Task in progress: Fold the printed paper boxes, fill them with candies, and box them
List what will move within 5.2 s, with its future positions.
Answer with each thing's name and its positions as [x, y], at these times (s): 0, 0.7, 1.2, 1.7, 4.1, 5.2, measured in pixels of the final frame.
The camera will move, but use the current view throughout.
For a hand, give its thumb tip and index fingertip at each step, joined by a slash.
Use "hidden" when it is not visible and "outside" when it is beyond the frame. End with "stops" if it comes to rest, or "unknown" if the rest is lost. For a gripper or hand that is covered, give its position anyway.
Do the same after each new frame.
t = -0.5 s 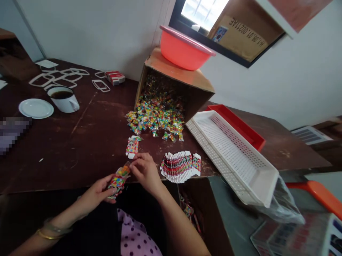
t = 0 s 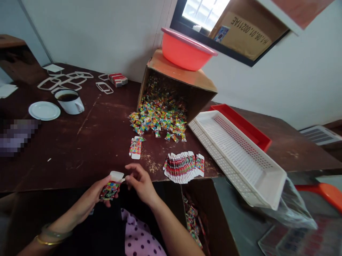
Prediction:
colorful printed paper box: [111, 188] [117, 191] [119, 192] hidden hidden hidden
colorful printed paper box: [136, 147] [136, 147] [136, 147] [136, 147] [125, 210] [97, 209]
small wrapped candy: hidden hidden hidden hidden [141, 141] [132, 174]
left hand: [111, 176]/[121, 183] [117, 190]/[123, 182] [126, 188]/[133, 183] [120, 174]/[126, 173] [120, 199]/[127, 186] [91, 207]/[99, 193]
right hand: [124, 177]/[122, 171] [119, 182]/[117, 178] [126, 187]/[121, 179] [150, 182]/[146, 171] [125, 203]/[121, 201] [128, 177]/[129, 166]

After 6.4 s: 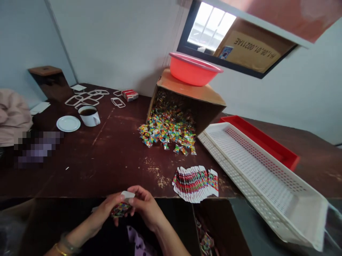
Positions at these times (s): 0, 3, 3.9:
colorful printed paper box: [213, 182] [159, 181] [137, 209]
left hand: [124, 193]/[132, 200] [149, 186]/[151, 180] [141, 210]/[141, 206]

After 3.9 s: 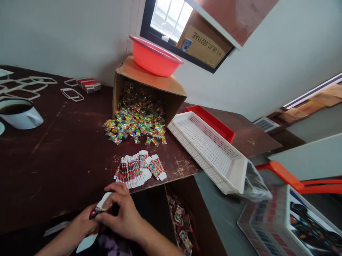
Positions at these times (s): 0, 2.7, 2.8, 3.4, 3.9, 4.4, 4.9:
colorful printed paper box: [95, 219] hidden [93, 181] [93, 193] [87, 202] [75, 217] [167, 210]
small wrapped candy: hidden [148, 132] [152, 147] [108, 180] hidden hidden hidden
right hand: [98, 216]/[102, 207] [145, 134]/[146, 131] [151, 144]/[151, 142] [103, 180]/[104, 181] [91, 198]/[91, 193] [90, 205]/[81, 200] [162, 186]/[157, 189]

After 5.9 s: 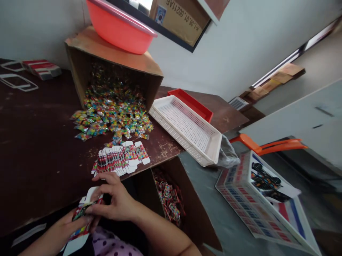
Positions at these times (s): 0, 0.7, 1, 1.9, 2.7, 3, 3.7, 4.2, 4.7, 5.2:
colorful printed paper box: [82, 220] [83, 228] [81, 219] [67, 247] outside [34, 248] [43, 210] [38, 222] [41, 223] hidden
small wrapped candy: hidden hidden hidden hidden [78, 136] [65, 167] [44, 194] hidden hidden hidden
left hand: [94, 210]/[94, 214] [101, 223]/[98, 227] [100, 217]/[90, 221] [77, 222]/[88, 202] outside/[42, 234] unknown
right hand: [88, 210]/[93, 199] [82, 230]/[86, 218] [86, 215]/[90, 215] [72, 229]/[76, 229] [77, 145]/[78, 138] [65, 178]/[69, 162] [44, 190]/[49, 190] [32, 211]/[38, 202] [43, 209]/[36, 205] [144, 163]/[144, 157]

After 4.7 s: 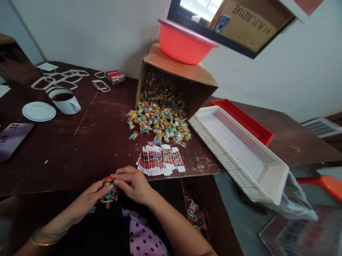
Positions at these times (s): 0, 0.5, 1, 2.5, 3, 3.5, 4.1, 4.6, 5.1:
colorful printed paper box: [177, 159] [177, 159] [182, 157] [128, 214] [127, 202] [117, 222] [114, 224] [111, 228] [94, 199]
small wrapped candy: [134, 135] [134, 135] [134, 135] [134, 135] [134, 135] [134, 135] [134, 135] [134, 135] [128, 153]
left hand: [115, 185]/[121, 182] [125, 176]/[130, 174] [133, 184]/[137, 182] unknown
right hand: [113, 181]/[108, 176] [183, 171]/[183, 165] [182, 165]/[186, 162] [131, 206]/[131, 203] [141, 187]/[138, 187] [127, 204]/[122, 199] [116, 207]/[110, 206] [118, 222]/[107, 219] [112, 187]/[116, 165]

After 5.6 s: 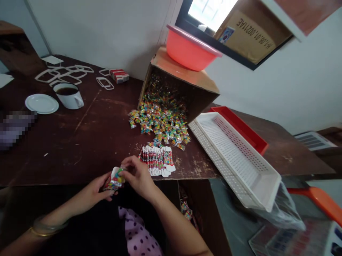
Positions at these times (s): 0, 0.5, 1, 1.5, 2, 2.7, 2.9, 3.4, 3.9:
colorful printed paper box: [114, 182] [109, 187] [110, 188] [110, 185] hidden hidden hidden hidden hidden
colorful printed paper box: [168, 158] [168, 158] [168, 158] [168, 158] [168, 158] [120, 179] [121, 185] [121, 202] [123, 202]
left hand: [116, 189]/[121, 178] [112, 181]/[119, 181] [112, 181]/[116, 179] [115, 186]/[114, 189] [129, 183]/[134, 176] [133, 186]/[131, 183] [133, 189]/[131, 191] [132, 206]/[129, 206] [124, 199]/[121, 187]
right hand: [122, 169]/[124, 161] [117, 180]/[113, 179] [113, 186]/[106, 179] [115, 180]/[110, 175] [179, 180]/[176, 176] [151, 173]/[150, 169] [133, 187]/[132, 176] [129, 201]/[127, 196] [136, 190]/[136, 191]

